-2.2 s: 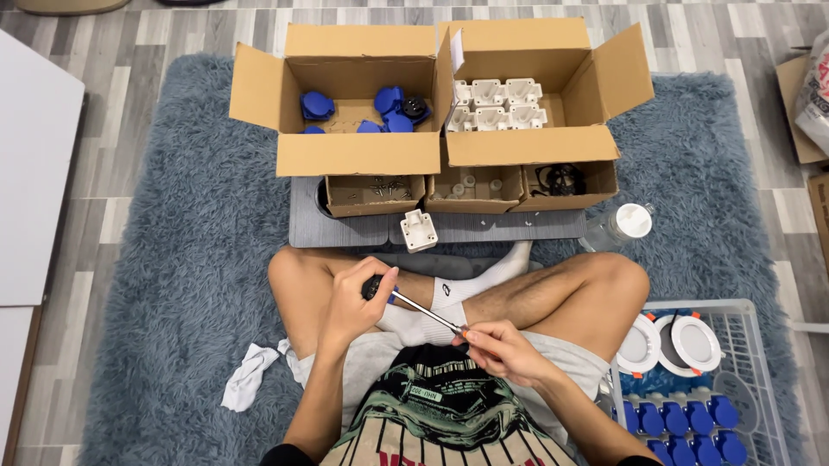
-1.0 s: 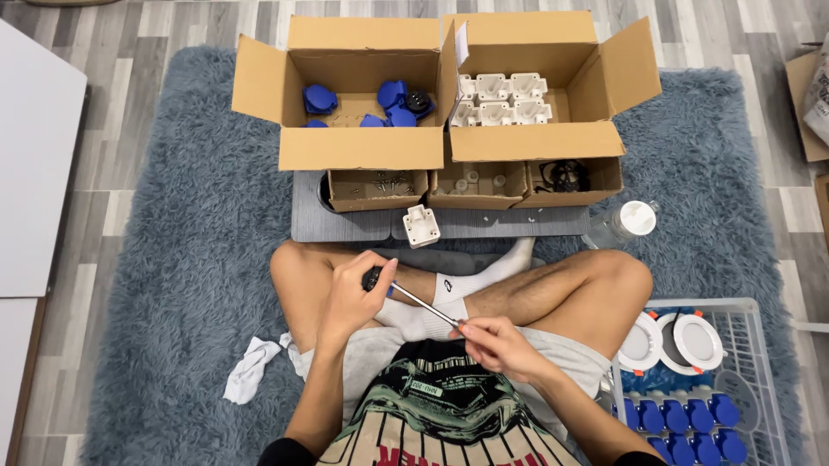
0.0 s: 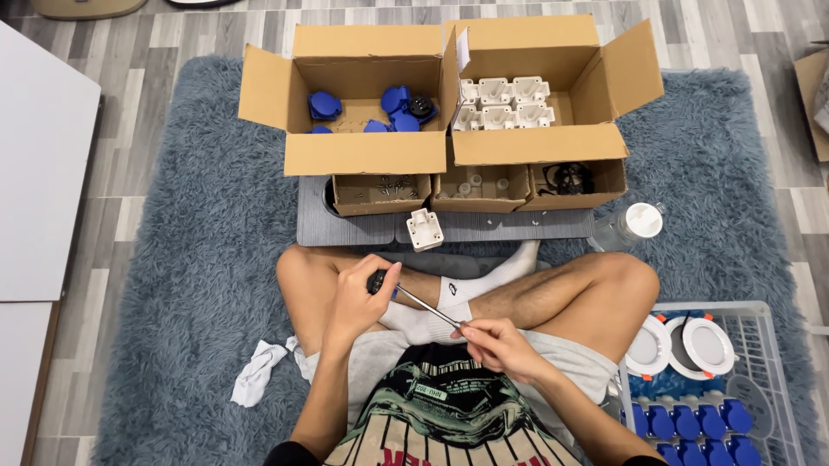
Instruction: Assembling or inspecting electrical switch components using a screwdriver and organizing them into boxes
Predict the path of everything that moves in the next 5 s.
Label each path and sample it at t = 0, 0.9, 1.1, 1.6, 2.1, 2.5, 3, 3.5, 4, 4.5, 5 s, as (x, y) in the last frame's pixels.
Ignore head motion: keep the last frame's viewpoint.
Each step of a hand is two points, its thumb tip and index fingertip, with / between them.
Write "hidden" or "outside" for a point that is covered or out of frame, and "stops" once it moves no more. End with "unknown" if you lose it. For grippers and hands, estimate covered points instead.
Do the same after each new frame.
right hand: (469, 327)/(455, 330) (463, 337)/(452, 331) (466, 338)/(456, 332) (463, 339)/(447, 346) (459, 339)/(449, 337) (463, 336)/(450, 341) (458, 339)/(451, 326) (463, 338)/(449, 346) (461, 337)/(452, 338) (458, 338)/(453, 325) (468, 331)/(452, 335)

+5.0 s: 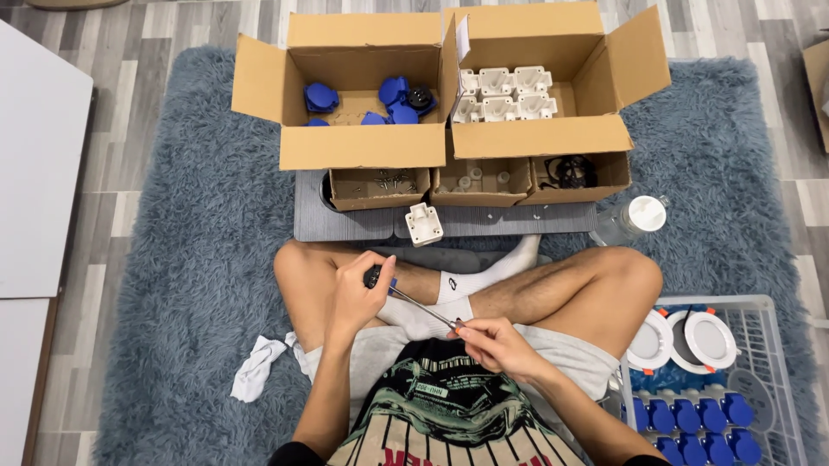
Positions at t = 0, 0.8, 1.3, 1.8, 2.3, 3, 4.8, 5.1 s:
orange-handled screwdriver: (444, 321) (444, 315) (441, 319) (437, 323) (441, 339) (486, 365) stops
blue and black socket with flip lid: (377, 277) (377, 275) (376, 274) (373, 275) (355, 279) (451, 300) (465, 291) (466, 292)
left hand: (392, 259)/(392, 276) (392, 260)/(390, 274) (389, 260)/(388, 272) (386, 259)/(387, 272) (364, 261)/(367, 269) (452, 325)/(460, 282) unknown
right hand: (466, 328)/(450, 332) (466, 335)/(460, 321) (465, 337)/(456, 329) (459, 339)/(449, 333) (460, 344)/(452, 335) (477, 304)/(466, 269) (467, 296)/(463, 274) (467, 297)/(462, 275)

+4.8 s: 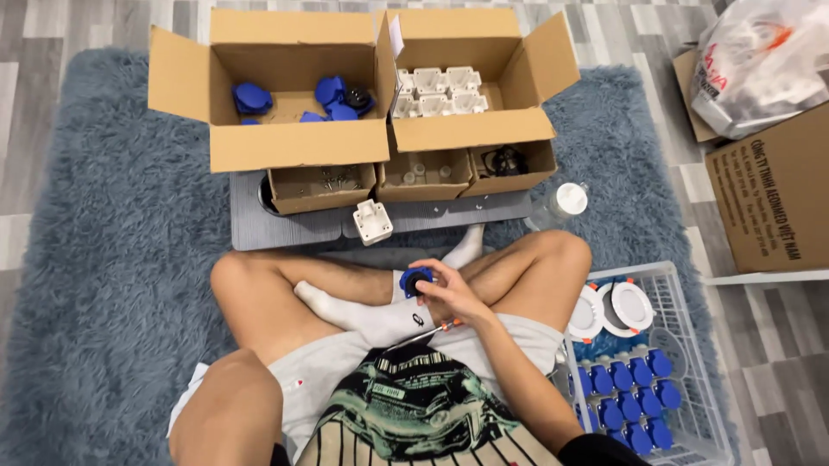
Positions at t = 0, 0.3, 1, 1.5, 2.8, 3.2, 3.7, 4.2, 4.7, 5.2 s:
blue and black socket with flip lid: (416, 281) (417, 282) (415, 285) (412, 287) (416, 304) (401, 302) (396, 309) (397, 319) stops
right hand: (419, 285)/(412, 265) (419, 286)/(412, 266) (417, 292)/(409, 272) (414, 294)/(405, 273) (408, 327)/(410, 295) (396, 330)/(397, 296) (387, 332)/(392, 298) (398, 328)/(394, 298) (428, 293)/(405, 291) (385, 336)/(393, 299)

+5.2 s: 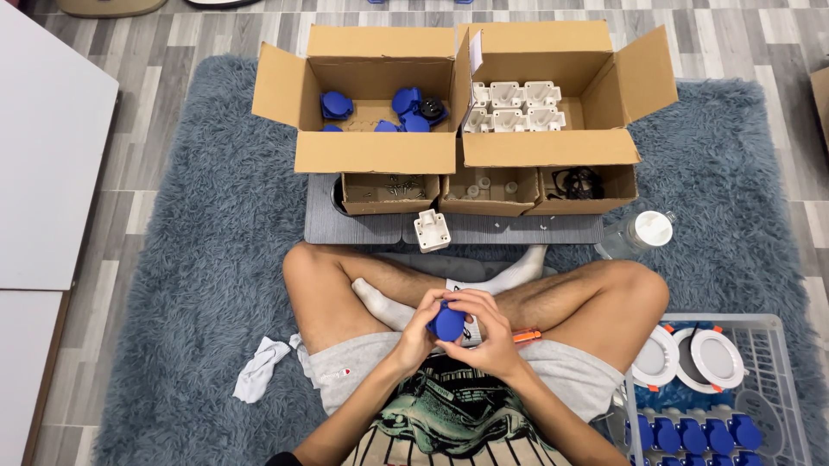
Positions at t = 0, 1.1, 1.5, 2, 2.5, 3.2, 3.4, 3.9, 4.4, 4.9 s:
blue and black socket with flip lid: (448, 322) (453, 306) (450, 307) (451, 310) (451, 309) (453, 310) (451, 306) (449, 309) (446, 315) (420, 303)
left hand: (437, 296)/(455, 293) (459, 335)/(451, 283) (449, 320)/(452, 285) (458, 330)/(456, 293) (451, 320)/(453, 287) (456, 330)/(461, 298) (456, 323)/(453, 285) (454, 328)/(451, 288) (452, 337)/(449, 304) (433, 320)/(415, 290)
right hand: (435, 340)/(447, 305) (456, 322)/(464, 291) (454, 325)/(455, 311) (466, 324)/(467, 285) (461, 322)/(462, 302) (457, 320)/(458, 288) (454, 325)/(456, 291) (454, 331)/(453, 303) (456, 323)/(458, 289) (424, 463)/(410, 454)

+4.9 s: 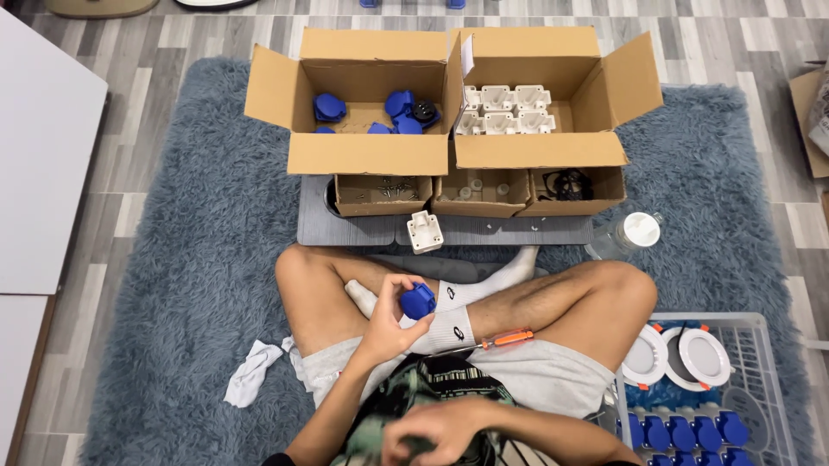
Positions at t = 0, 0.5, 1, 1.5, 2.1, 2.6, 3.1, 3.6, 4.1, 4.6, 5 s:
blue and black socket with flip lid: (417, 302) (421, 303) (421, 273) (394, 151) (347, 96) stops
white square socket housing: (424, 232) (424, 232) (424, 232) (424, 232) (424, 232) (424, 232) (445, 226) stops
left hand: (429, 320)/(411, 290) (431, 323)/(416, 293) (433, 294)/(428, 259) (407, 168)/(394, 134) (402, 194)/(396, 179) (441, 242)/(419, 200) (457, 246)/(442, 203) (456, 230)/(439, 198) stops
right hand: (420, 462)/(406, 454) outside/(413, 463) (462, 450)/(448, 445) (444, 431)/(437, 422) (491, 244)/(505, 222) (489, 233)/(489, 232) (449, 219)/(447, 217) (444, 212)/(441, 208) (437, 218)/(434, 215) stops

